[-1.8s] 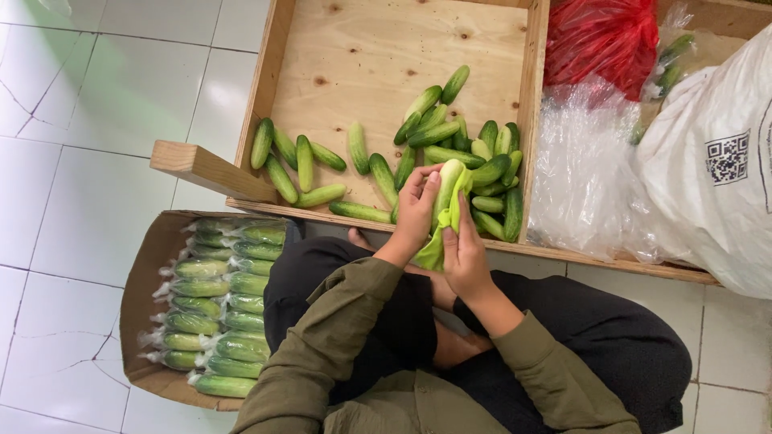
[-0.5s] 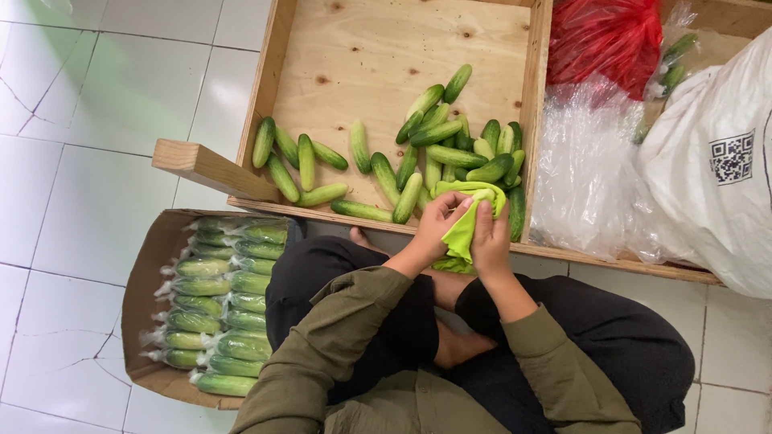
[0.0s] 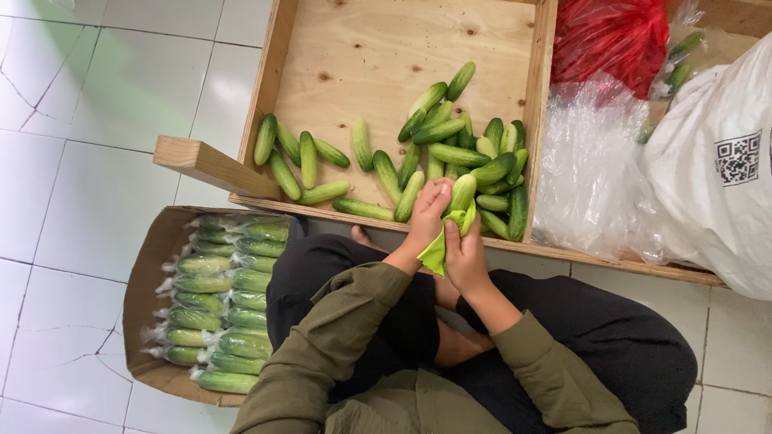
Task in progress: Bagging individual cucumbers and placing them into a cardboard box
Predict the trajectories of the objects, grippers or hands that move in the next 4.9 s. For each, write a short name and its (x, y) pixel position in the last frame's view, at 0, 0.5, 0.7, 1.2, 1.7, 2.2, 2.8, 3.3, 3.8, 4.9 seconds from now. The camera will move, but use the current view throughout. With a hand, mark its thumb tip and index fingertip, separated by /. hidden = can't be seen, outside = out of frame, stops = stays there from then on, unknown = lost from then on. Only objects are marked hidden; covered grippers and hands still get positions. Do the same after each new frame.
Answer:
green cucumber with pale tip: (461, 203) (468, 206) (478, 210) (478, 248) (465, 253) (462, 256) (455, 256) hidden hidden (435, 206)
lime green cloth: (448, 237) (467, 237) (473, 232) (480, 226) (474, 220) (477, 222) (468, 225) (451, 237) (454, 232) (438, 240)
left hand: (444, 187)/(458, 184) (469, 197)/(476, 193) (471, 204)/(481, 184) (473, 206)/(481, 187) (467, 200)/(459, 173) (474, 201)/(466, 187) (453, 192)/(454, 178) (428, 179)/(428, 164) (449, 194)/(459, 175) (425, 171)/(440, 178)
right hand: (452, 219)/(459, 203) (487, 206)/(468, 223) (478, 201)/(470, 209) (479, 199)/(480, 201) (475, 191)/(469, 204) (483, 201)/(471, 210) (457, 215)/(445, 226) (438, 220)/(436, 217) (442, 207)/(449, 201) (440, 219)/(433, 238)

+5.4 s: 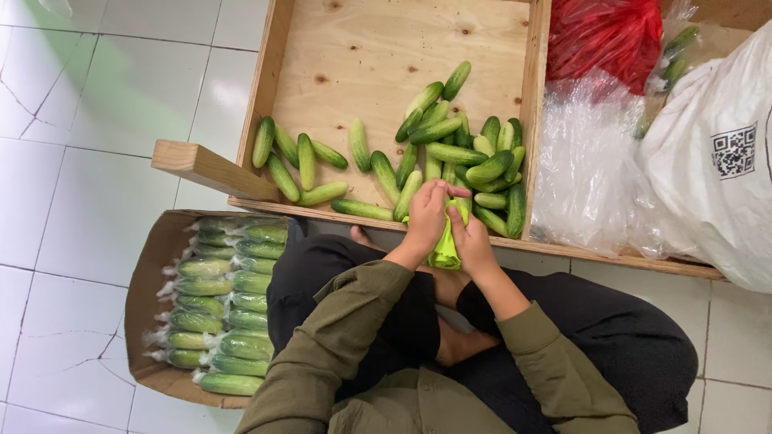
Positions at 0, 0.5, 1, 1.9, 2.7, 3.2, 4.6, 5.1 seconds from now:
green cucumber with pale tip: (427, 208) (422, 211) (525, 262) (561, 296) (629, 277) (574, 276) (583, 297) (584, 294)
lime green cloth: (449, 234) (449, 204) stops
clear plastic bag: hidden hidden hidden hidden (562, 261) (523, 270) (480, 238) (482, 241)
left hand: (443, 183)/(456, 195) (396, 170)/(406, 179) (510, 211)/(534, 229) (555, 212)/(550, 208) (524, 247)/(528, 241) (474, 277)/(479, 244) (460, 255)/(451, 242) (459, 247)/(461, 244)
right hand: (452, 207)/(448, 227) (462, 203)/(479, 197) (528, 274)/(529, 265) (564, 301)/(555, 301) (601, 274)/(612, 270) (534, 276)/(563, 266) (565, 308)/(601, 292) (570, 301)/(600, 287)

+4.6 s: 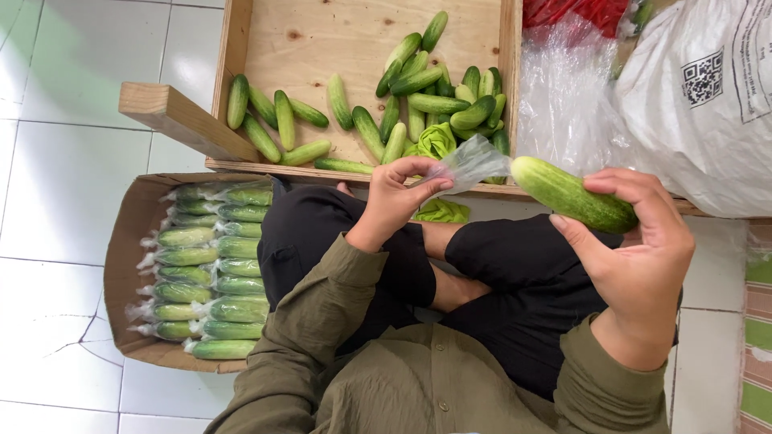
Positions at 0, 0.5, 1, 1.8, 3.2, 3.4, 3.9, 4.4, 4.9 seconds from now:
green cucumber with pale tip: (573, 195) (575, 190) (562, 192) (494, 185) (439, 184) (415, 183) (394, 178) (390, 180) (392, 171)
clear plastic bag: (468, 165) (470, 168) (466, 169) (470, 192) (459, 158) (416, 124) (384, 128) (377, 126) (366, 122)
left hand: (450, 184)/(440, 172) (448, 176)/(450, 174) (448, 183)/(430, 175) (461, 211)/(466, 169) (458, 203)/(451, 177) (434, 172)/(427, 153) (393, 147)/(398, 142) (387, 150)/(393, 144) (375, 143)/(381, 140)
right hand: (556, 210)/(590, 186) (561, 201)/(589, 178) (552, 203)/(576, 180) (505, 196)/(503, 164) (507, 152)/(503, 131) (474, 173)/(474, 145) (445, 203)/(447, 199) (451, 195)/(453, 192) (451, 199)/(455, 198)

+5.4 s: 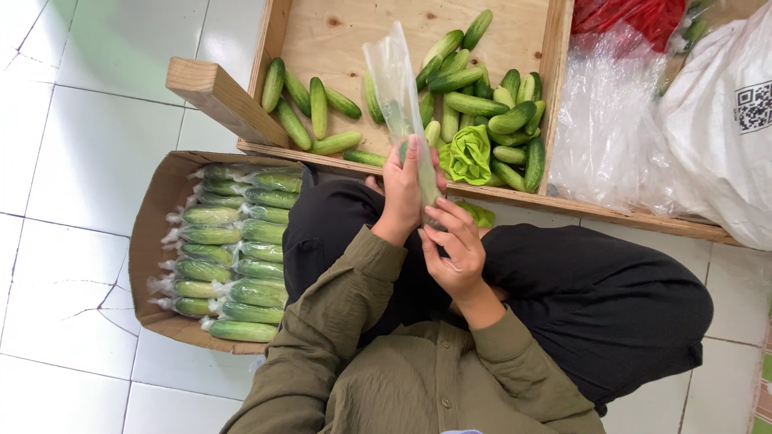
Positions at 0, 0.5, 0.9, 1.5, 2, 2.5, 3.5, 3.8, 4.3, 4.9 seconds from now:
green cucumber with pale tip: (423, 178) (445, 177) (434, 198) (441, 240) (438, 250) (434, 263) (471, 244) (481, 239) (456, 186) (460, 183)
clear plastic bag: (407, 127) (437, 126) (417, 156) (468, 204) (475, 212) (466, 240) (494, 198) (484, 224) (454, 181) (461, 177)
left hand: (411, 136)/(428, 151) (436, 147)/(438, 137) (430, 147)/(443, 138) (471, 208)/(481, 218) (486, 214)/(472, 238) (493, 223)/(464, 246) (489, 210)/(488, 195) (495, 212)/(495, 199) (460, 161)/(454, 156) (470, 168)/(463, 163)
right hand: (417, 226)/(421, 229) (440, 214)/(451, 219) (454, 228)/(460, 227) (453, 213)/(457, 191) (572, 141)/(563, 140) (508, 220)/(512, 201) (551, 192)/(557, 188) (523, 179)/(529, 172) (433, 190)/(430, 177) (448, 187)/(454, 185)

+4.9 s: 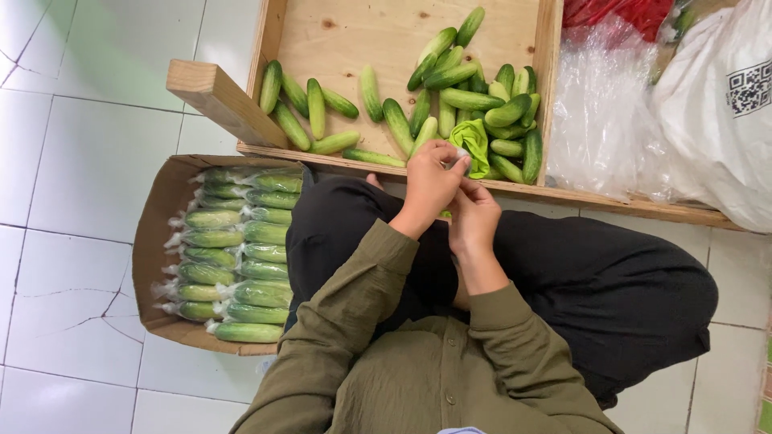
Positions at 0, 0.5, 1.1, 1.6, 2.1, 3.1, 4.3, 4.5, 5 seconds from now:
green cucumber with pale tip: (460, 177) (466, 189) (465, 186) (472, 195) (472, 183) (473, 197) (467, 190) (466, 189) (459, 203)
clear plastic bag: (461, 171) (467, 183) (465, 182) (473, 190) (473, 179) (475, 193) (477, 179) (468, 182) (462, 197)
left hand: (469, 161)/(462, 157) (474, 171)/(475, 168) (461, 167)/(459, 169) (478, 180)/(477, 177) (472, 164)/(469, 161) (491, 176)/(487, 171) (483, 178)/(479, 173) (474, 163)/(472, 160) (475, 168)/(476, 164)
right hand: (449, 181)/(454, 180) (480, 178)/(478, 179) (440, 203)/(463, 188) (470, 193)/(469, 196) (460, 194)/(464, 190) (499, 172)/(518, 172) (486, 171)/(484, 173) (477, 163)/(478, 169) (474, 176)/(484, 178)

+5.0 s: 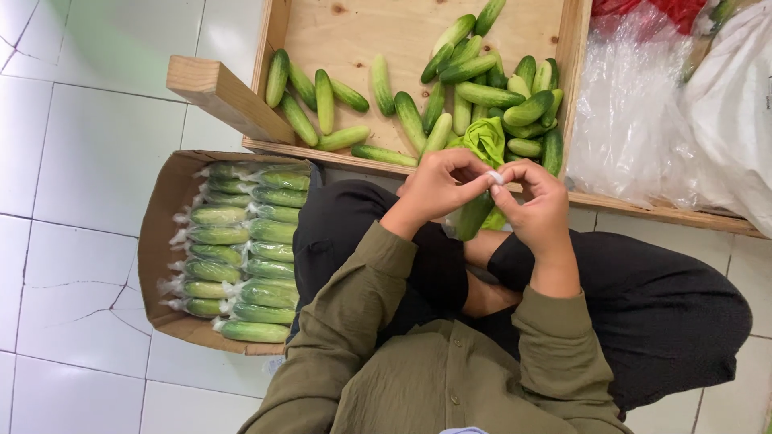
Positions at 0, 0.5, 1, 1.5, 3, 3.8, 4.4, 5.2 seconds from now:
green cucumber with pale tip: (474, 213) (475, 187) (465, 186) (455, 236) (456, 208) (452, 209) (250, 195) (227, 194)
clear plastic bag: (478, 207) (481, 184) (473, 184) (463, 229) (455, 201) (452, 203) (244, 195) (220, 194)
left hand: (493, 177)/(494, 174) (499, 185)/(501, 169) (490, 177)/(494, 164) (496, 198)/(505, 194) (453, 141)/(462, 158) (436, 138)/(451, 156) (201, 185)/(206, 174) (232, 211)/(198, 212)
right hand: (491, 184)/(502, 186) (506, 172)/(510, 175) (498, 190)/(494, 183) (496, 205)/(507, 196) (472, 189)/(457, 211) (472, 184)/(455, 203) (269, 208)/(262, 179) (241, 203)/(232, 189)

